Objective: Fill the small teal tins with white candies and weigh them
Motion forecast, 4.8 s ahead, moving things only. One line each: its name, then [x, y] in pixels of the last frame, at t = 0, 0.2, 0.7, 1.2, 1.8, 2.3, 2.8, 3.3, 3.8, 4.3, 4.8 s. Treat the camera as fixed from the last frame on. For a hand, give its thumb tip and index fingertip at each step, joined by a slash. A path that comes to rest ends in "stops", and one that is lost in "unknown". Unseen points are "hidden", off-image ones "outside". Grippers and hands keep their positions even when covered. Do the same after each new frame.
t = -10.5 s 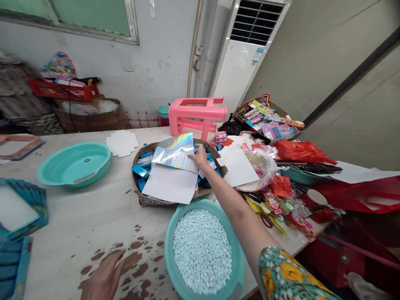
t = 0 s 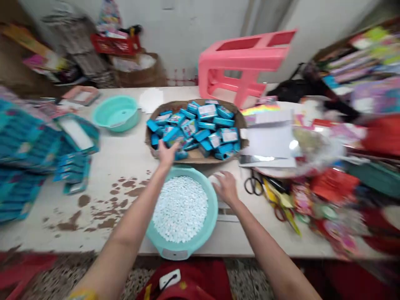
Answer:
small teal tin: hidden [172, 161] [177, 195] [180, 201] [184, 209] [190, 233] [176, 249] [202, 258] [230, 251] [198, 219] [194, 217]
right hand: [216, 184]/[216, 178] [211, 181]/[208, 179] [233, 207]/[234, 197] [230, 225]/[230, 221] [222, 233]/[231, 219] [192, 228]/[203, 211] unknown

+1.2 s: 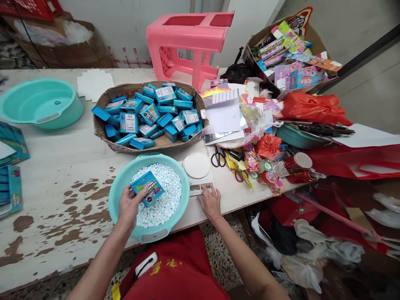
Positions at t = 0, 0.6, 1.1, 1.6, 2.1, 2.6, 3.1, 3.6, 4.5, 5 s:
small teal tin: [148, 187] [152, 194] [160, 212] [145, 231] [174, 229] [198, 215] [166, 198] [162, 198] [154, 197] [162, 196]
left hand: [147, 187]/[139, 181] [150, 198]/[141, 185] [156, 222]/[153, 195] [140, 239]/[144, 216] [147, 198]/[139, 190] [174, 194]/[170, 193] [139, 178]/[143, 183] [137, 174]/[141, 180] [133, 176]/[141, 184] [125, 174]/[132, 175]
right hand: [200, 197]/[200, 194] [191, 203]/[196, 189] [160, 207]/[172, 190] unknown

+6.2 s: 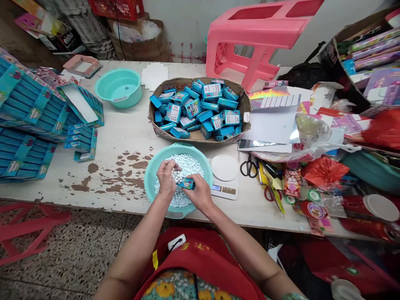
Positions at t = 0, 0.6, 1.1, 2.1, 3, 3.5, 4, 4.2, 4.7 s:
small teal tin: [186, 183] [185, 180] [181, 180] [230, 163] stops
small teal tin: hidden hidden hidden hidden [192, 155] [199, 184] [216, 189] [203, 191] [187, 187]
left hand: [173, 161]/[174, 165] [176, 157]/[177, 165] [174, 156]/[173, 169] [152, 159]/[147, 155] [187, 159]/[185, 153] [188, 188]/[183, 179] [183, 185]/[183, 185] [173, 173]/[177, 178] [171, 161]/[174, 168]
right hand: [185, 187]/[186, 179] [184, 184]/[184, 176] [174, 182]/[178, 175] [229, 161]/[235, 158] [206, 180]/[211, 172] [195, 188]/[202, 181] [239, 179]/[216, 166] [217, 177]/[197, 171] [182, 189]/[185, 181]

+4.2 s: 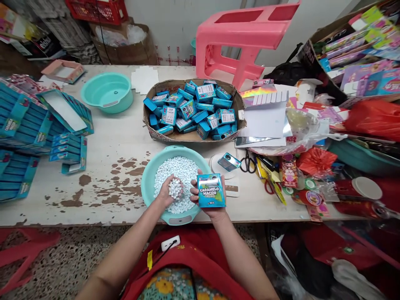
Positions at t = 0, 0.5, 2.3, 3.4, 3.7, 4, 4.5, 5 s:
small teal tin: [211, 191] [193, 189] [200, 176] [184, 186] [187, 185] [187, 186] [189, 182] [191, 187]
left hand: [175, 176]/[180, 181] [174, 164]/[177, 171] [198, 196]/[200, 189] [173, 162]/[174, 170] [176, 161]/[175, 163] [180, 160]/[178, 162] [182, 159]/[180, 161] [176, 156]/[177, 159]
right hand: [223, 175]/[201, 171] [187, 191]/[190, 183] [199, 181]/[204, 172] [180, 188]/[184, 180] [183, 188]/[187, 180] [183, 188]/[186, 180] [186, 185]/[190, 177] [187, 191]/[191, 181]

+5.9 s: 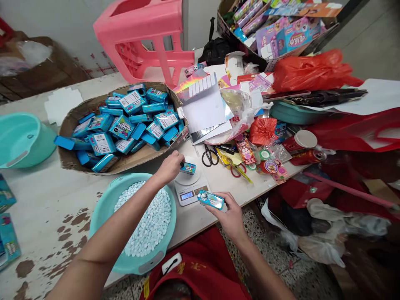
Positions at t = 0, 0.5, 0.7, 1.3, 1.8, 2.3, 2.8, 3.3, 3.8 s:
small teal tin: [212, 200] [216, 199] [219, 202] [216, 206] [222, 203] [221, 204] [217, 205] [223, 202] [220, 197]
left hand: [179, 166]/[185, 165] [176, 168]/[177, 166] [156, 196]/[154, 193] [162, 211]/[158, 216] [180, 165]/[184, 162] [161, 226]/[162, 226] [167, 195]/[167, 196] [181, 166]/[184, 161] [166, 191]/[168, 180]
right hand: [209, 205]/[213, 196] [214, 204]/[218, 195] [216, 206]/[221, 197] [213, 210]/[218, 201] [220, 207]/[224, 199] [217, 208]/[222, 200] [214, 209]/[219, 200] [221, 206]/[225, 198] [218, 201]/[222, 193]

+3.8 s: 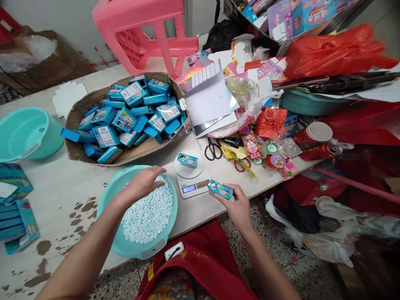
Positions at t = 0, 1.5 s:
small teal tin: [221, 190] [149, 200]
left hand: [166, 183]/[169, 172] [162, 222]/[160, 217]
right hand: [218, 194]/[223, 186] [147, 206]/[153, 193]

